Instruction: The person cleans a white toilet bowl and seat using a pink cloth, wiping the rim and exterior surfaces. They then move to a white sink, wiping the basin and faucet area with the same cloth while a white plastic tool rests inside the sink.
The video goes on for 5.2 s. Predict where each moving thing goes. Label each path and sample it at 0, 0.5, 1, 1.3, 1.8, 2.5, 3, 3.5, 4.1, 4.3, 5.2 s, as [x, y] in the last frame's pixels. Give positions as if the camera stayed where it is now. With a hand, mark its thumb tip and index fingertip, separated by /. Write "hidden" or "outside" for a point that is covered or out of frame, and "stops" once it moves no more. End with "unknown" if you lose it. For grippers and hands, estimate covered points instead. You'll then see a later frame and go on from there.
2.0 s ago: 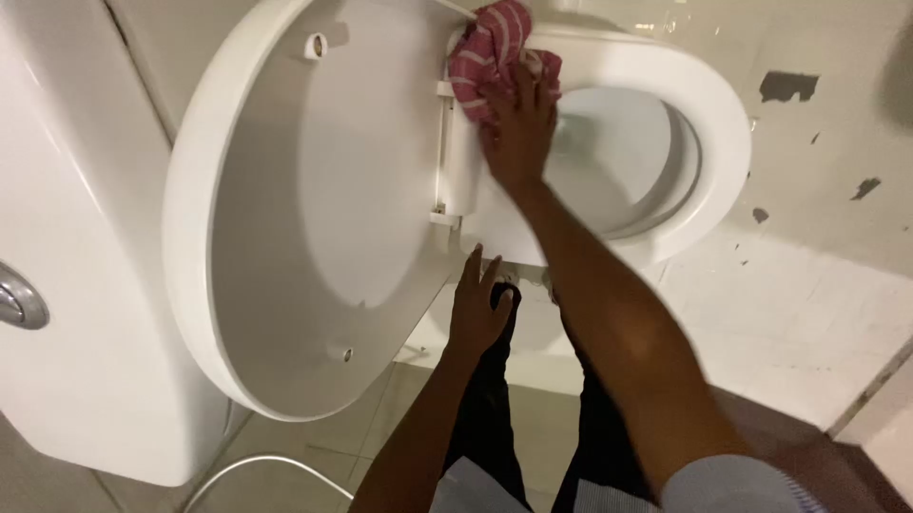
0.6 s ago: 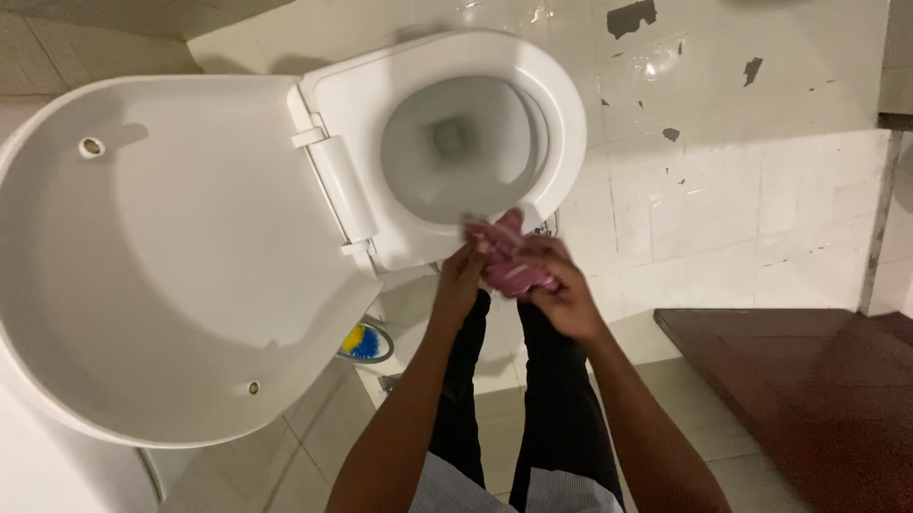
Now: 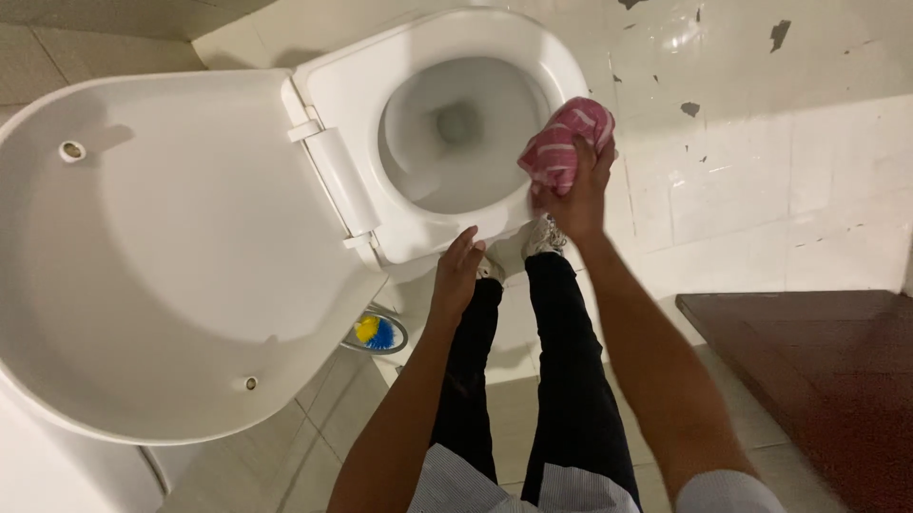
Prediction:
pink striped cloth: [566, 143] [589, 121] [556, 271] [603, 192] [542, 216] [531, 225] [415, 251] [625, 179] [561, 143] [570, 74] [441, 31]
white toilet seat: [449, 134] [449, 134] [449, 134] [450, 137] [358, 200] [180, 262] stops
left hand: [481, 245]/[476, 229] [492, 260]/[480, 237] [517, 243]/[497, 204] [522, 242]/[502, 199] [434, 333]/[401, 303] [324, 359]/[343, 351] [432, 317]/[417, 295] [448, 307]/[441, 293] [451, 280]/[442, 263] [452, 285]/[445, 272] [453, 304]/[444, 286]
right hand: [540, 186]/[578, 135] [580, 171]/[614, 117] [562, 291]/[566, 258] [600, 220]/[614, 183] [550, 249]/[559, 206] [538, 259]/[543, 216] [436, 269]/[423, 249] [629, 211]/[628, 184] [541, 165]/[566, 129] [555, 98]/[577, 53] [500, 34]/[483, 4]

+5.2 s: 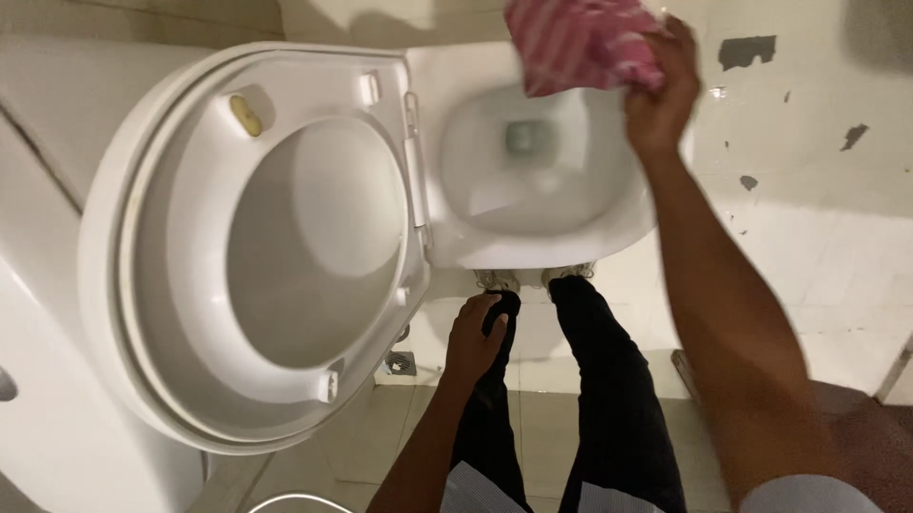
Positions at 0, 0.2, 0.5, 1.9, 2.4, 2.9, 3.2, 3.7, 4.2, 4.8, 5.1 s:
pink striped cloth: [582, 43] [686, 96] [677, 164] [657, 210] [587, 328] [596, 296] [627, 210] [579, 242] [605, 283] [621, 234] [506, 255]
left hand: [504, 318]/[497, 297] [512, 318]/[505, 297] [520, 324]/[513, 302] [492, 331]/[487, 311] [554, 294]/[549, 273] [588, 308]/[574, 280] [566, 286]/[556, 260] [553, 292]/[545, 271] [572, 274]/[581, 262] [501, 281]/[500, 271] [465, 287]/[463, 271]
right hand: [642, 64]/[640, 30] [713, 139]/[715, 109] [630, 228]/[648, 208] [682, 264]/[683, 242] [608, 350]/[606, 331] [585, 344]/[613, 277] [663, 228]/[681, 195] [603, 277]/[611, 242] [583, 306]/[633, 244] [591, 251]/[605, 218] [494, 299]/[479, 271]

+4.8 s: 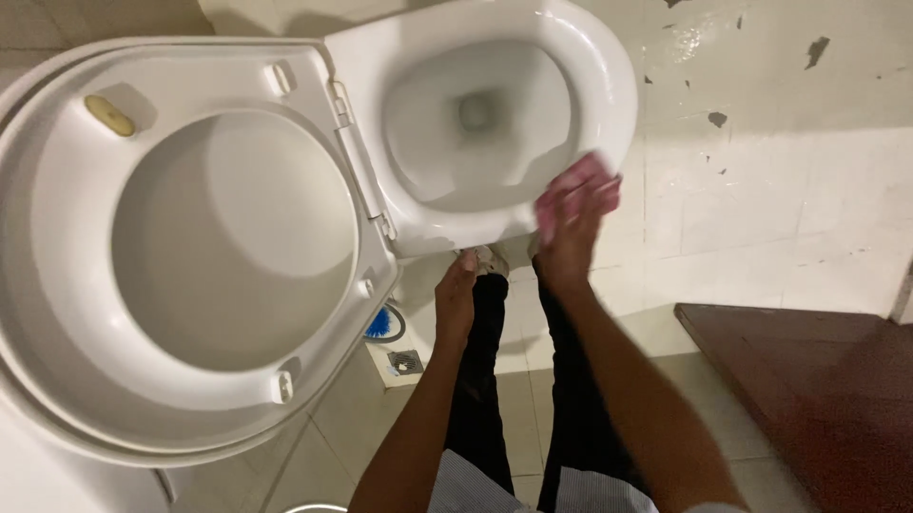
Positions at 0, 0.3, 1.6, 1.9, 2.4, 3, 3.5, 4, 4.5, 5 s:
pink striped cloth: [576, 192] [472, 235] [597, 172] [608, 132] [603, 227] [623, 191] [589, 56] [349, 84] [610, 104] [587, 195]
left hand: [469, 261]/[469, 252] [436, 274]/[432, 258] [539, 260]/[524, 231] [556, 247]/[541, 221] [589, 220]/[564, 194] [593, 199]/[593, 185] [488, 231]/[481, 220] [448, 248]/[438, 230] [489, 253]/[479, 235] [514, 276]/[492, 251]
right hand: [552, 215]/[556, 178] [468, 281]/[448, 255] [627, 166]/[651, 125] [636, 107]/[668, 78] [626, 228]/[615, 199] [631, 198]/[644, 150] [601, 63]/[616, 3] [355, 124]/[316, 69] [624, 102]/[647, 55] [596, 201]/[591, 162]

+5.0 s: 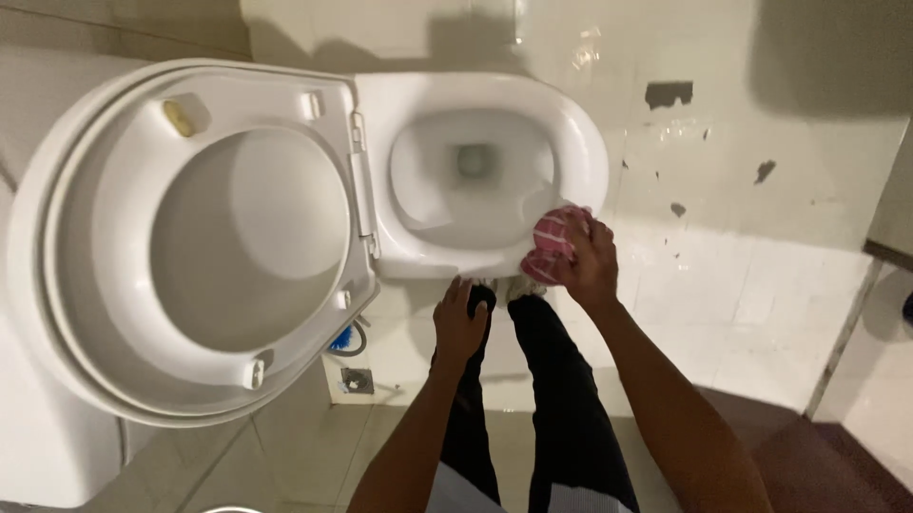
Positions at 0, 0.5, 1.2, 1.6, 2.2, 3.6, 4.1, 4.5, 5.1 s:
pink striped cloth: [558, 244] [448, 259] [409, 266] [566, 229] [558, 215] [558, 127] [555, 126] [532, 262] [487, 264]
left hand: [483, 305]/[467, 279] [436, 328]/[422, 306] [411, 330]/[399, 310] [438, 317]/[427, 295] [497, 297]/[496, 274] [485, 281]/[480, 256] [458, 264]/[453, 245] [492, 281]/[488, 261] [468, 289]/[462, 266]
right hand: [564, 250]/[565, 216] [454, 268]/[452, 234] [418, 283]/[399, 273] [550, 234]/[541, 233] [545, 236]/[557, 206] [556, 141]/[581, 106] [555, 138]/[574, 104] [532, 270]/[554, 260] [503, 260]/[516, 255]

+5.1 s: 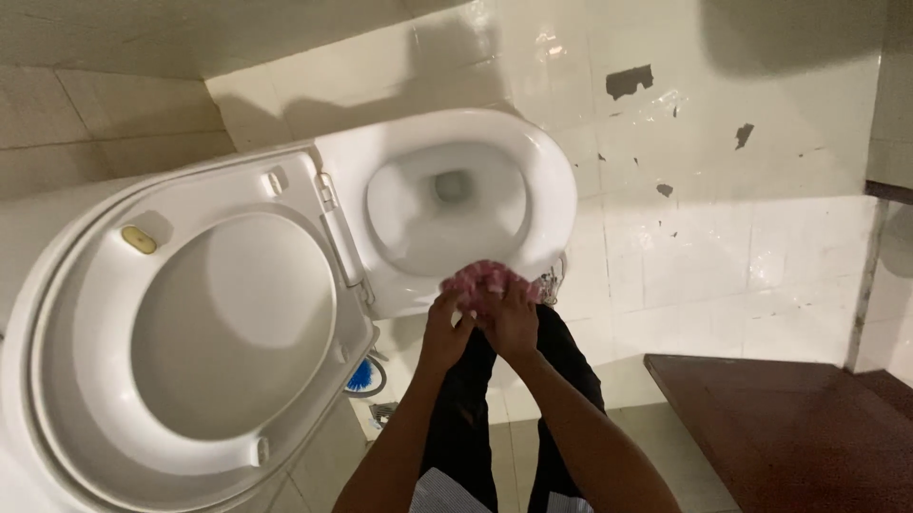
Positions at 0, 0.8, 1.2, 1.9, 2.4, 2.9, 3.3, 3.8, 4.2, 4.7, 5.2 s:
pink striped cloth: [486, 286] [556, 198] [451, 308] [419, 291] [633, 209] [608, 372] [828, 422] outside outside outside outside
left hand: [473, 314]/[464, 292] [465, 334]/[468, 303] [437, 312]/[429, 277] [410, 311]/[382, 285] [428, 322]/[411, 299] [591, 356]/[588, 318] [808, 421]/[776, 355] outside outside [884, 151]/[892, 53] [702, 155]/[667, 107]
right hand: [501, 280]/[514, 271] [548, 230]/[573, 199] [432, 329]/[435, 297] [427, 310]/[424, 287] [606, 192]/[621, 192] [629, 386]/[641, 354] [827, 454]/[862, 422] outside outside outside outside

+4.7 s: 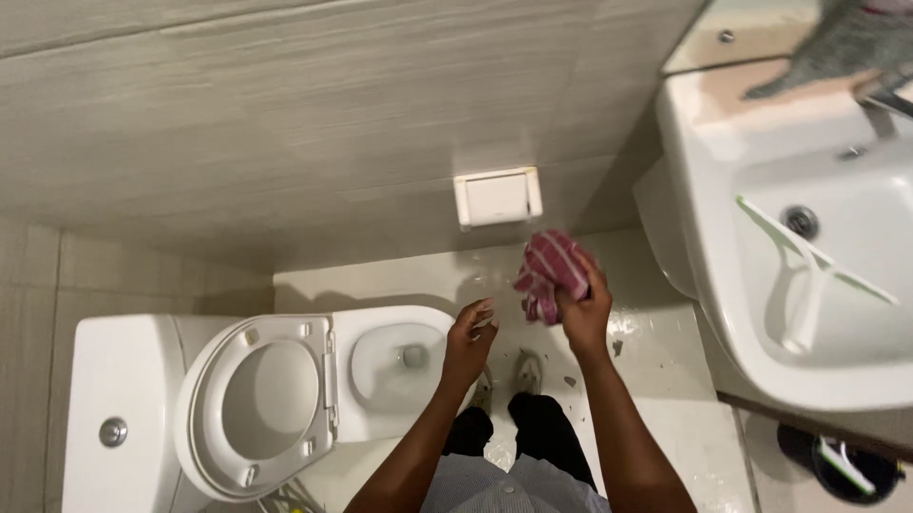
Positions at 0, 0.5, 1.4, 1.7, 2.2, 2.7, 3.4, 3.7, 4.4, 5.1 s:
pink striped cloth: [551, 274] [459, 216] [509, 263] [587, 201] [574, 223] [566, 220] [485, 322] [500, 290] [438, 121] [517, 271]
left hand: [494, 326]/[490, 300] [451, 324]/[444, 309] [481, 322]/[479, 309] [504, 307]/[502, 294] [497, 303]/[493, 289] [495, 313]/[494, 299] [474, 303]/[468, 294] [488, 290]/[485, 262] [429, 271]/[397, 243] [465, 278]/[456, 251]
right hand: [557, 288]/[570, 252] [462, 243]/[454, 219] [518, 263]/[512, 239] [598, 217]/[611, 186] [598, 211]/[589, 208] [580, 227]/[585, 202] [497, 338]/[499, 289] [502, 315]/[517, 258] [467, 149]/[428, 116] [531, 271]/[536, 243]

